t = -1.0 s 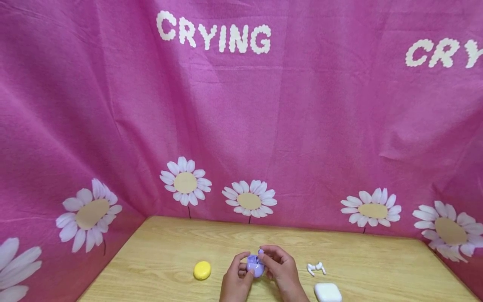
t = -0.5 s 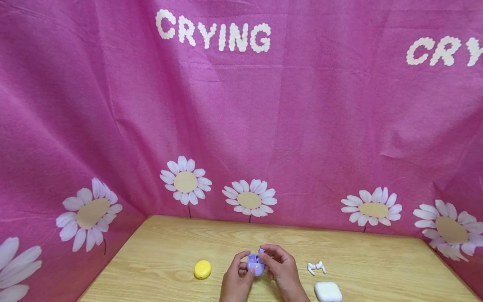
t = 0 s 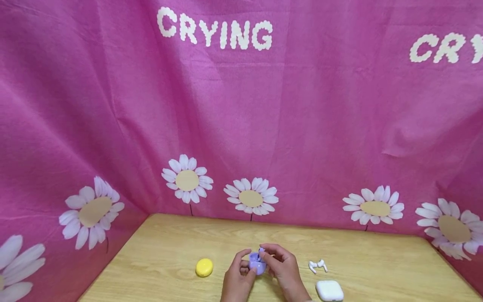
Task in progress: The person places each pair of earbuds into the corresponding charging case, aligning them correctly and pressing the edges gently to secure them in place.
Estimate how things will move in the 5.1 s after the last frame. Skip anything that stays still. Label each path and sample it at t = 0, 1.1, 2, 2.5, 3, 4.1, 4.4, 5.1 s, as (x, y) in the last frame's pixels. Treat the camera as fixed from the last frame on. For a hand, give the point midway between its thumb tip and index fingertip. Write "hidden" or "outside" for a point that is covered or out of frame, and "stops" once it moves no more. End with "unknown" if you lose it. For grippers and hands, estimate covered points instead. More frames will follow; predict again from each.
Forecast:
purple earbud: (262, 250) (263, 250) (257, 256) stops

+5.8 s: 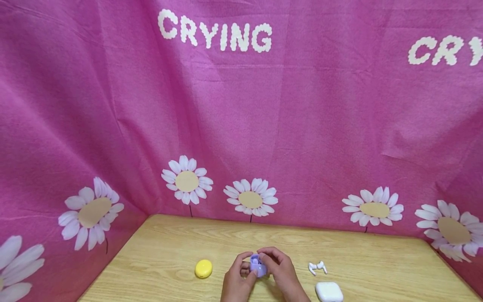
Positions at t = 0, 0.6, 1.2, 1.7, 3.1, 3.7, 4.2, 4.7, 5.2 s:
right hand: (261, 247) (266, 245) (266, 251) (265, 253) (265, 252) (264, 253) (262, 260) (265, 263) (263, 266)

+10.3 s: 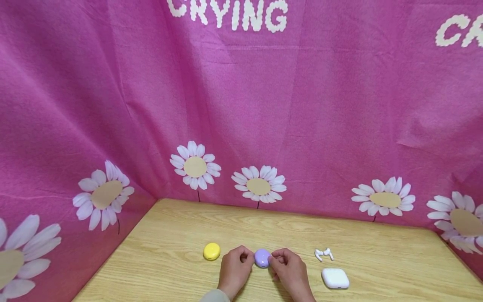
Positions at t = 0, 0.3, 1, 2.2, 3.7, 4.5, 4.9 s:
left hand: (256, 251) (256, 252) (255, 249) (254, 244) (324, 266) (326, 269) (326, 271)
right hand: (271, 252) (271, 253) (272, 253) (272, 251) (346, 263) (345, 269) (344, 272)

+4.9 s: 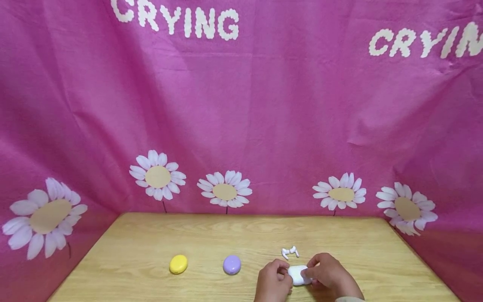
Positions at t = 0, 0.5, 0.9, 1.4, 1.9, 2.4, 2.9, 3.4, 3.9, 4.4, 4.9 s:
white charging case: (300, 275) (294, 272) (283, 263) (256, 266) stops
left hand: (290, 268) (289, 264) (278, 255) (255, 258) (257, 256) (256, 255) (256, 255) (258, 259) (257, 256) stops
right hand: (307, 267) (300, 268) (289, 259) (264, 260) (263, 253) (261, 256) (261, 255) (261, 262) (260, 257) stops

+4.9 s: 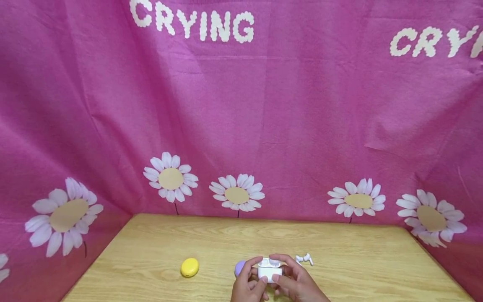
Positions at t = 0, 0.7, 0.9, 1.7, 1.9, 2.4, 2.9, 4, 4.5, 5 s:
white earbud: (309, 258) (309, 258) (309, 258) (309, 258) (309, 258) (307, 258) (310, 263) (312, 256) (316, 250) (293, 258)
right hand: (274, 260) (275, 267) (275, 266) (325, 241) (316, 244) (310, 251) (310, 257) (309, 250) (313, 242) (293, 253)

